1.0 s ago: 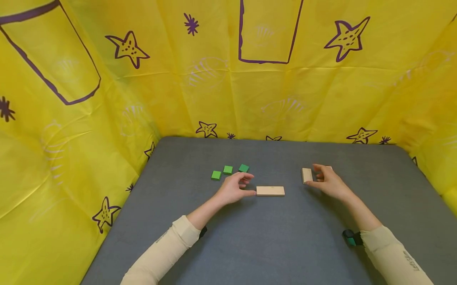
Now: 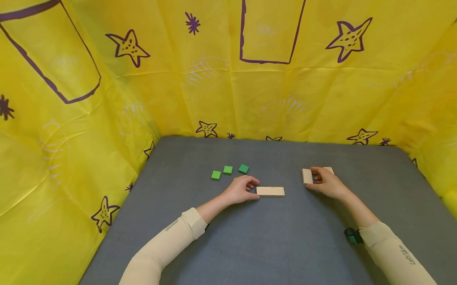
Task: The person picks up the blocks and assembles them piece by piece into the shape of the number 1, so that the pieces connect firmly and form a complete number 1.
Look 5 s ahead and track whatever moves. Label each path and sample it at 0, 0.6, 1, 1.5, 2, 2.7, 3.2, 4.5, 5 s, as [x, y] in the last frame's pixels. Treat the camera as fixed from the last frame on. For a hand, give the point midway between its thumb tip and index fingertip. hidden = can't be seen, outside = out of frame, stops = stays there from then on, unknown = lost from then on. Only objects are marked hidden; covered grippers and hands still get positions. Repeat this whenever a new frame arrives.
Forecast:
light wooden rectangular block: [271, 191] [270, 191] [271, 191] [269, 193] [270, 199] [272, 212] [274, 222] [273, 227] [273, 228]
left hand: [257, 192] [259, 193] [259, 193] [258, 195] [258, 201] [259, 215] [260, 224] [260, 230] [259, 230]

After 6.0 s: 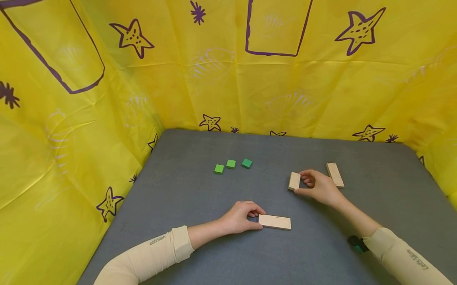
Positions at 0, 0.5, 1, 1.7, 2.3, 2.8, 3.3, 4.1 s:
short light wooden block: [294, 181] [285, 190] [278, 200] [276, 205] stops
right hand: [297, 184] [287, 194] [280, 203] [277, 208] unknown

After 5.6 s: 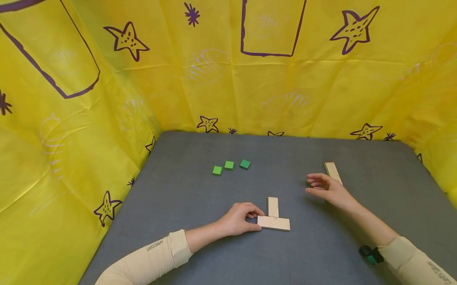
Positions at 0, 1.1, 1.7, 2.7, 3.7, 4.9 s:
light wooden rectangular block: [333, 173] [333, 173] [333, 173] [333, 173] [333, 173] [324, 169]
right hand: [306, 184] [330, 171] [336, 170] [334, 175] [333, 174] [325, 170]

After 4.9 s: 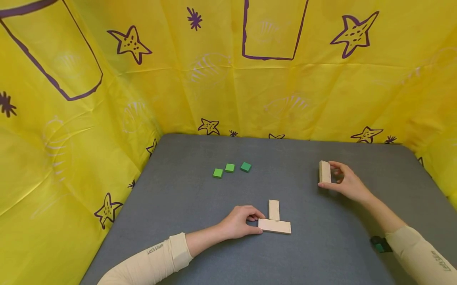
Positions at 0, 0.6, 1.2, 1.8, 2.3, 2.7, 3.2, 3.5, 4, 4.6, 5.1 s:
light wooden rectangular block: [325, 173] [315, 172] [302, 174] [291, 178] [283, 181] [277, 182] [275, 184] stops
right hand: [326, 174] [316, 173] [302, 176] [290, 180] [281, 184] [275, 185] stops

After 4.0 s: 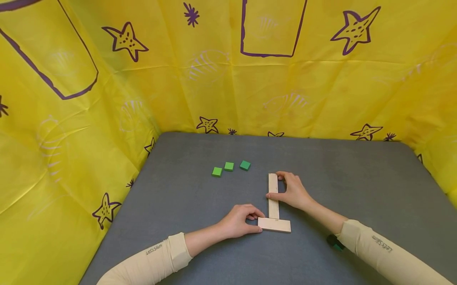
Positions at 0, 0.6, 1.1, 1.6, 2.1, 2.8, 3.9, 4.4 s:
right hand: [270, 186] [272, 185] [273, 184] [274, 182] [273, 178] [267, 169] [251, 165] [247, 166]

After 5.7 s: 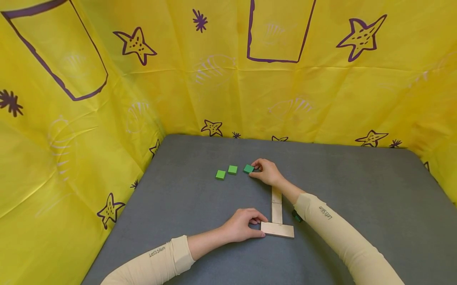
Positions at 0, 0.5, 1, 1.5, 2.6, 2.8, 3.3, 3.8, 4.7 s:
dark green square block: [248, 169] [249, 169] [255, 166] [265, 164] [274, 169] stops
right hand: [249, 171] [250, 172] [256, 169] [266, 167] [276, 172] stops

